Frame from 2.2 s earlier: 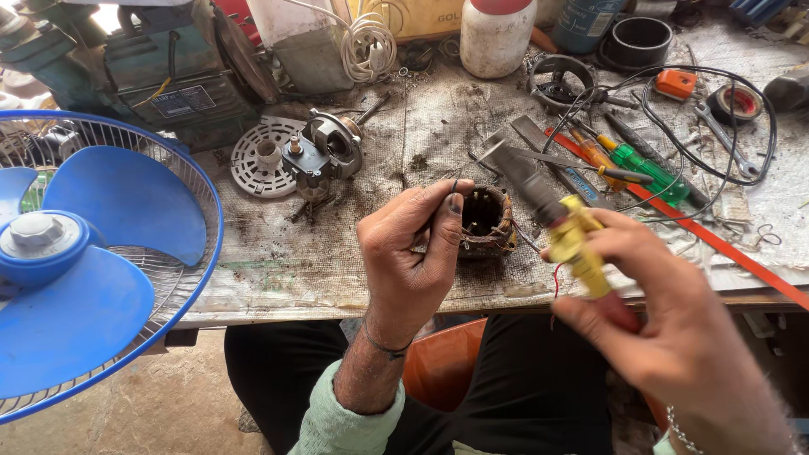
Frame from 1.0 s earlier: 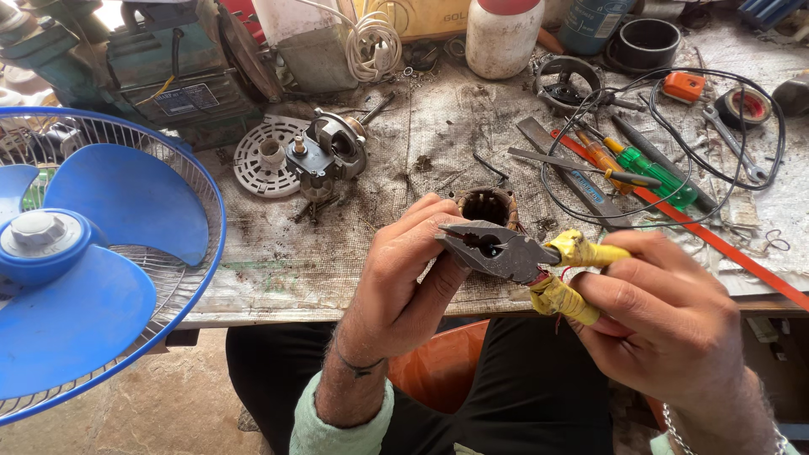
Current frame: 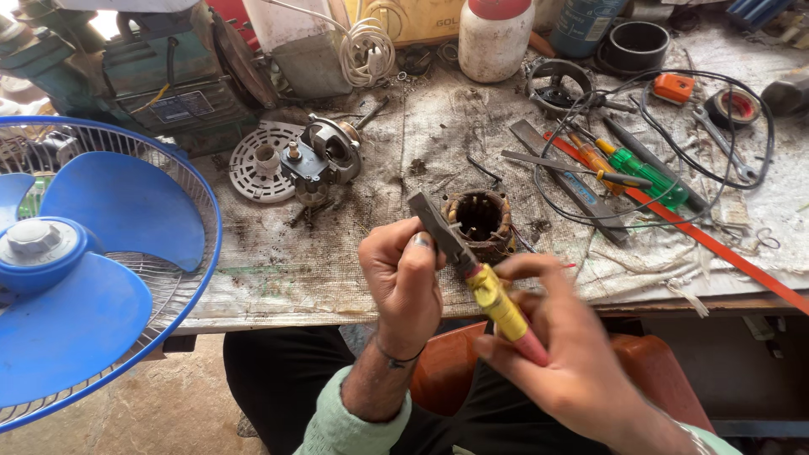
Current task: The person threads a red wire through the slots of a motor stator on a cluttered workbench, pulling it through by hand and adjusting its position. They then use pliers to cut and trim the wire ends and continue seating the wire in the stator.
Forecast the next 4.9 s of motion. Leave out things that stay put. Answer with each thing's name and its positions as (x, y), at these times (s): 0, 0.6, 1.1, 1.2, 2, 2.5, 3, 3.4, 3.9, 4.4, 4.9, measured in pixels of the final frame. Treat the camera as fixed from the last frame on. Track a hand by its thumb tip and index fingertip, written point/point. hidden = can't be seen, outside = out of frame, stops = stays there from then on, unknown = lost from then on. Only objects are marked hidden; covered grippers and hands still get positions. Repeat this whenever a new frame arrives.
pliers with yellow-taped red handles: (483, 282) (481, 303) (592, 295) (615, 302) (607, 289) (520, 295) (524, 302) (526, 303) (477, 310) (663, 328) (663, 163)
thin blue wire: hidden (456, 240) (406, 230) (402, 232) hidden hidden hidden hidden hidden (398, 229) (381, 223)
left hand: (424, 239)/(433, 270) (434, 223)/(440, 269) (381, 199)/(382, 243) (378, 201)/(383, 254) (448, 211)/(465, 206) (476, 246)/(479, 217) (478, 272)/(479, 255) (483, 266)/(489, 249) (446, 236)/(441, 286) (373, 202)/(375, 258) (350, 201)/(365, 251)
right hand: (486, 349)/(502, 290) (454, 344)/(444, 323) (546, 306)/(532, 320) (587, 333)/(554, 327) (552, 341)/(570, 312) (501, 360)/(517, 316) (508, 347)/(533, 314) (510, 346)/(536, 327) (441, 342)/(444, 323) (630, 373)/(593, 346) (657, 220)/(725, 123)

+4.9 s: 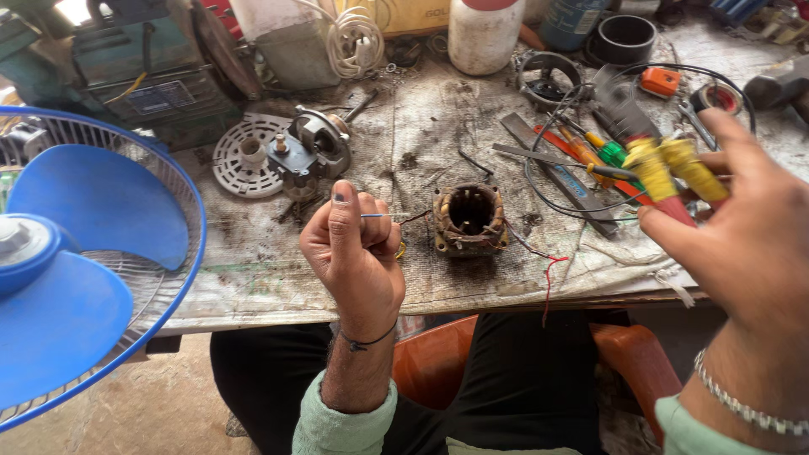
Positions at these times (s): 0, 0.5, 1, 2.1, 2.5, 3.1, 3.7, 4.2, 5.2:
pliers with yellow-taped red handles: (654, 154) (602, 157) (585, 194) stops
thin red wire: (549, 274) (549, 274) (547, 279) (525, 302) (497, 302) (487, 291) (464, 273) (473, 272) hidden
thin blue wire: (372, 216) (386, 194) (396, 180) (489, 245) (494, 243) (463, 282) (454, 249) (446, 219) (507, 245)
left hand: (340, 194)/(356, 246) (363, 189)/(380, 228) (418, 193)/(420, 199) (489, 264)/(481, 254) (496, 265)/(490, 250) (483, 339)/(457, 325) (423, 282)/(405, 273) (460, 248)/(447, 238) (515, 260)/(507, 235)
right hand: (647, 211)/(713, 114) (614, 183)/(620, 148) (579, 289)/(578, 264) (564, 302)/(552, 282) (543, 319)/(528, 295) (512, 303)/(504, 283) (524, 297)/(523, 264) (528, 262)/(520, 219) (534, 257)/(535, 239)

